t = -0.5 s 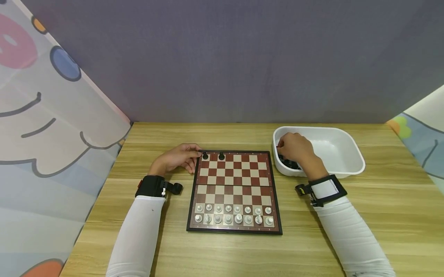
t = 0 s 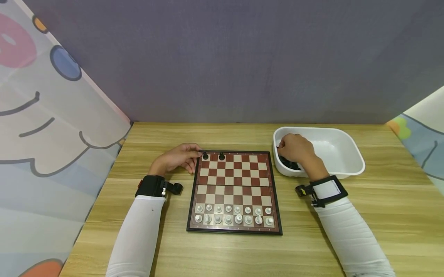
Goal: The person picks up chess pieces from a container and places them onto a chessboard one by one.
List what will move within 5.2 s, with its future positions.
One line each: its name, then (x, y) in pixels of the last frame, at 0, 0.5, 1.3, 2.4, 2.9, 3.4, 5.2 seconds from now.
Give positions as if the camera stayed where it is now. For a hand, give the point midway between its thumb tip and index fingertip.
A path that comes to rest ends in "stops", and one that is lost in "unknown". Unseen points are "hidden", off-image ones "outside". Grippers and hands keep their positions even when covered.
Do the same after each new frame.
tall black chess piece: hidden (282, 142) (277, 142) (261, 147) (253, 149) (251, 147) (240, 158)
right hand: (284, 152) (286, 144) (287, 135) (270, 142) (261, 147) (250, 148) (239, 154)

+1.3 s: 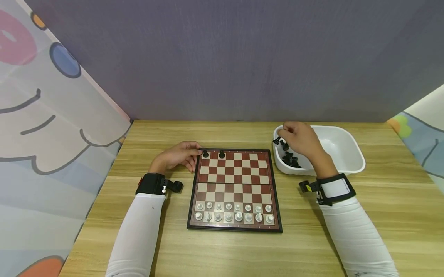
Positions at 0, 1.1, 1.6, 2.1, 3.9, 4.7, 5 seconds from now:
tall black chess piece: (277, 140) (262, 145) (253, 148) (251, 145) (240, 156) (239, 154) (238, 154)
right hand: (287, 133) (270, 140) (261, 145) (251, 146) (239, 152) stops

